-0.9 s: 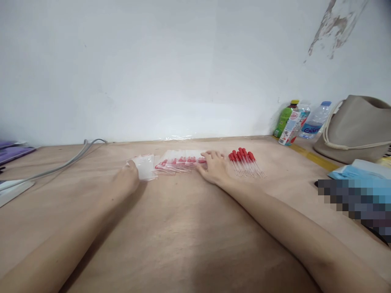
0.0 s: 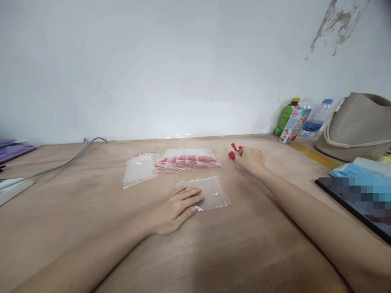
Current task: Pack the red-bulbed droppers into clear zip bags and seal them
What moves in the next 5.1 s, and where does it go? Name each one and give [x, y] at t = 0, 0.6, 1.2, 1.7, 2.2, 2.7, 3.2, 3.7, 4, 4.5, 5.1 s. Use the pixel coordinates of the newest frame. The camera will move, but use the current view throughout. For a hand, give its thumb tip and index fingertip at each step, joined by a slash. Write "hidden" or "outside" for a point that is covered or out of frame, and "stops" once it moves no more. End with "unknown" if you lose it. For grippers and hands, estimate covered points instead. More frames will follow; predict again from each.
red-bulbed dropper: [238, 152] [235, 172] [219, 183] [217, 190] [214, 191] [210, 198] [208, 201] stops
red-bulbed dropper: hidden hidden hidden hidden hidden hidden hidden hidden hidden [236, 153] [233, 175]
left hand: [195, 211]/[206, 198] [194, 204]/[200, 191] [193, 204]/[200, 187] [194, 205]/[199, 187] [192, 207]/[199, 192] [191, 207]/[197, 192] [191, 207]/[199, 196] [190, 207]/[199, 198] [190, 205]/[200, 198] [191, 206]/[200, 198] [191, 206]/[201, 191]
right hand: [237, 153]/[239, 159] [230, 169]/[241, 158] [226, 183]/[225, 180] [226, 191]/[224, 187] [221, 192]/[223, 188] [221, 194]/[218, 191] [220, 185]/[225, 189] [227, 179]/[230, 181] [236, 162]/[239, 166] [233, 154]/[238, 160] [231, 172]/[236, 167]

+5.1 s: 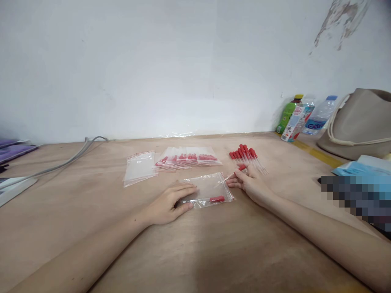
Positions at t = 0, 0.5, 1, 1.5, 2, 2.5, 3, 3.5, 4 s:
red-bulbed dropper: [234, 173] [216, 190] [209, 196] stops
red-bulbed dropper: hidden hidden hidden hidden [249, 154] [249, 149] [239, 171] [222, 184] [208, 192]
right hand: [232, 170]/[237, 165] [224, 192]/[223, 191] [223, 193]/[221, 190] [242, 156]/[245, 156] [241, 154]/[243, 155] [239, 152]/[243, 145] [237, 167]/[246, 161] [227, 185]/[226, 183] [225, 194]/[221, 186]

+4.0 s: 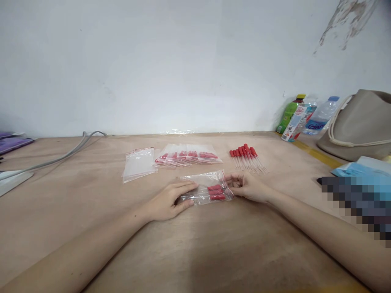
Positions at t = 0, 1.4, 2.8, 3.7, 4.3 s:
red-bulbed dropper: hidden [237, 168] [204, 186] stops
red-bulbed dropper: hidden hidden hidden [246, 154] [234, 165]
right hand: [225, 192]/[220, 184] [237, 165]/[245, 158] [225, 177]/[223, 173] [242, 151]/[248, 156] [230, 163]/[238, 154]

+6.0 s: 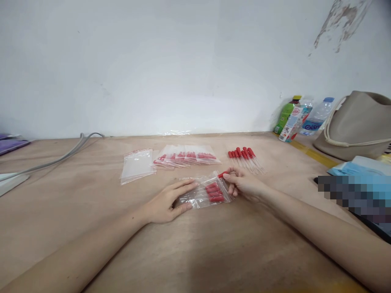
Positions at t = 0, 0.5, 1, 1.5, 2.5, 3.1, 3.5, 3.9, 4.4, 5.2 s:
clear zip bag: [205, 190] [205, 190] [205, 189] [204, 190] [223, 161] [206, 156] [208, 153] stops
clear zip bag: [137, 164] [137, 164] [137, 164] [137, 164] [137, 164] [137, 164] [139, 162] [137, 148] [202, 189] [202, 191]
red-bulbed dropper: [207, 200] [207, 200] [208, 198] [208, 199] [223, 170] hidden hidden hidden hidden hidden
red-bulbed dropper: [206, 196] [206, 196] [207, 195] [206, 195] [223, 166] hidden hidden hidden hidden hidden
red-bulbed dropper: [204, 192] [204, 192] [205, 192] [204, 192] [222, 163] hidden hidden hidden hidden hidden
red-bulbed dropper: [203, 189] [203, 189] [203, 188] [202, 188] [220, 160] hidden hidden hidden hidden hidden
red-bulbed dropper: [216, 179] [215, 180] [206, 182] [200, 185] [219, 156] hidden hidden hidden hidden hidden
red-bulbed dropper: hidden hidden hidden hidden hidden hidden hidden [246, 160] [244, 149] [233, 171]
right hand: [221, 175]/[225, 175] [222, 182]/[226, 176] [215, 179]/[217, 177] [215, 181]/[213, 183] [232, 151]/[232, 151] [219, 158]/[219, 156] [243, 155]/[244, 158] [239, 159]/[244, 167] [239, 153]/[242, 149] [229, 167]/[238, 162]

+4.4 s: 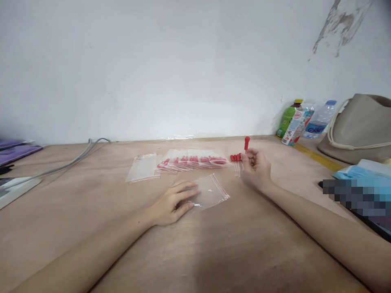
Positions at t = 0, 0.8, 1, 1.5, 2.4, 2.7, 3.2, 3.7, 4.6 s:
red-bulbed dropper: [246, 153] [235, 175] [224, 181] [221, 191] [216, 193] [212, 197] [211, 200] stops
red-bulbed dropper: hidden hidden hidden hidden hidden hidden [244, 161] [243, 157] [231, 178]
right hand: [242, 157]/[245, 152] [232, 171]/[241, 166] [230, 174]/[233, 173] [228, 193]/[226, 190] [225, 186]/[229, 185] [226, 183]/[231, 185] [239, 163]/[240, 162] [235, 159]/[241, 151] [234, 175]/[236, 173]

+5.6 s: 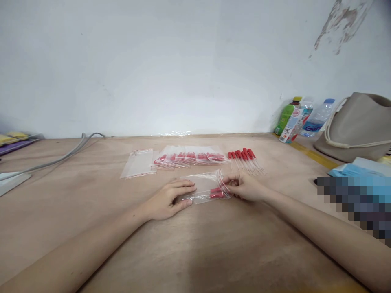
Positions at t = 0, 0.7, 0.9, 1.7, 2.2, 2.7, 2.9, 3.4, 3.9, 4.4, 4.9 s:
red-bulbed dropper: hidden [235, 159] [234, 162] [228, 176] [216, 187] [207, 190] stops
red-bulbed dropper: hidden hidden hidden [237, 161] [237, 161] [237, 161] [237, 161] [237, 161] [235, 159] [241, 165] [244, 167]
right hand: [220, 188]/[222, 190] [233, 157]/[233, 155] [229, 158]/[229, 154] [234, 172]/[238, 168] [224, 186]/[224, 184] [219, 183]/[219, 191] [219, 183]/[222, 186] [236, 165]/[239, 168] [232, 157]/[235, 161] [236, 162]/[246, 152] [242, 162]/[251, 157]

